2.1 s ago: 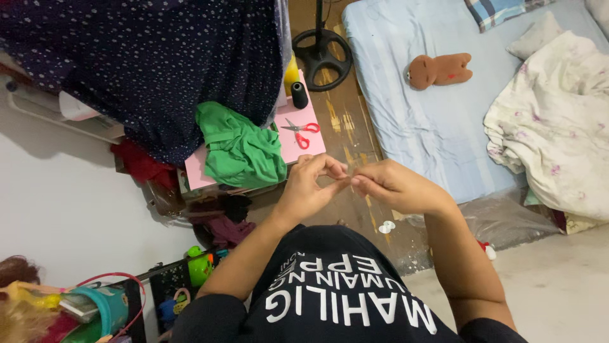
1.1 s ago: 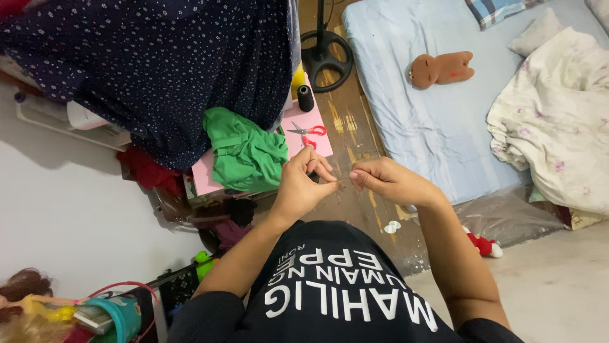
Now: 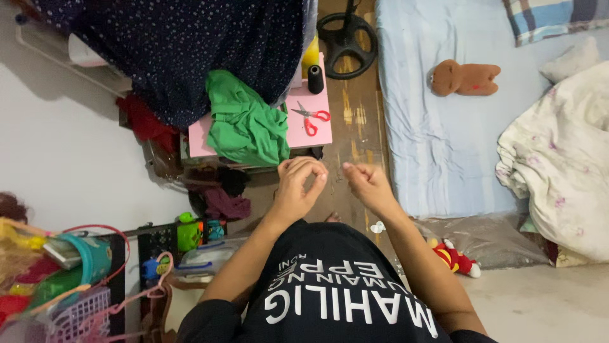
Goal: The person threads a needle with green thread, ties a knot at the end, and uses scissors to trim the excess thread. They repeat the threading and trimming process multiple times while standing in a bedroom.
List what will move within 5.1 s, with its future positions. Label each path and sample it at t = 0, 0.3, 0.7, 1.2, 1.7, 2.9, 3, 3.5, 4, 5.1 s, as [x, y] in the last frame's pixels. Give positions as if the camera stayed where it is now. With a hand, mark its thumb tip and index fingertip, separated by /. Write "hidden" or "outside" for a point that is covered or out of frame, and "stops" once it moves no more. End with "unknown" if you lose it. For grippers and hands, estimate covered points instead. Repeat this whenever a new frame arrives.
red-handled scissors: [310, 117] [310, 117] [310, 117] [310, 117] [310, 117] [310, 117] [310, 117] [329, 39] [326, 69] [326, 68]
small green thread spool: hidden hidden [271, 85] [283, 72] [338, 67] [358, 83] [345, 83] [321, 76] [296, 70] [296, 70]
left hand: [325, 177]/[321, 179] [307, 169]/[304, 170] [287, 108]/[279, 108] [296, 117]/[292, 113] [282, 95]/[284, 107] [297, 91]/[301, 107] [301, 96]/[306, 111] [301, 112]/[308, 116] [296, 109]/[304, 98] [290, 109]/[301, 109]
right hand: [348, 166]/[354, 186] [330, 159]/[339, 174] [319, 129]/[337, 139] [302, 101]/[304, 118] [340, 91]/[344, 106] [344, 104]/[356, 112] [330, 101]/[344, 112] [323, 95]/[332, 96] [327, 115]/[338, 120] [337, 115]/[339, 133]

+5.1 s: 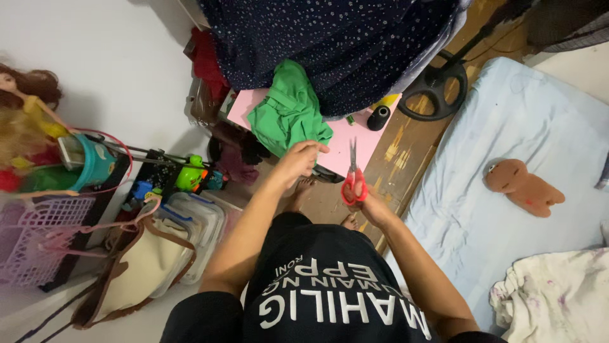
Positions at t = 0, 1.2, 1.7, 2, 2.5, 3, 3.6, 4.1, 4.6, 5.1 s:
red-handled scissors: [354, 177] [328, 176] [344, 161] [343, 161] [347, 157] [345, 154] [334, 147] stops
left hand: [317, 148]/[327, 152] [246, 172]/[223, 147] [264, 193]/[255, 190] [291, 170]/[282, 163] [319, 149]/[315, 140] [299, 149]/[302, 150] [353, 107]/[351, 106] [350, 134]/[343, 126] [346, 155]/[344, 168] [336, 151]/[337, 162]
right hand: [356, 179]/[349, 194] [338, 171]/[322, 167] [343, 155]/[354, 175] [334, 162]/[352, 170] [339, 165]/[357, 169] [339, 163]/[354, 163] [342, 177]/[343, 190] [342, 174]/[341, 186] [412, 112]/[402, 128] [401, 159]/[398, 163]

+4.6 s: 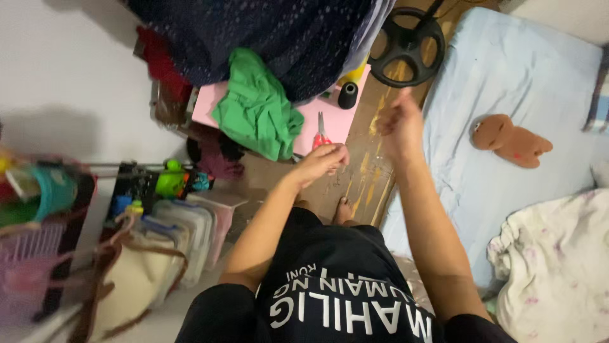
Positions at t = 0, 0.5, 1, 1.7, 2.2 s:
left hand: [346, 150]/[346, 163] [337, 152]/[341, 164] [349, 148]/[358, 151] [300, 122]/[309, 132] [256, 72]/[248, 74]
right hand: [408, 92]/[400, 111] [399, 137]/[397, 142] [408, 151]/[414, 148] [304, 122]/[302, 124] [272, 114]/[271, 114]

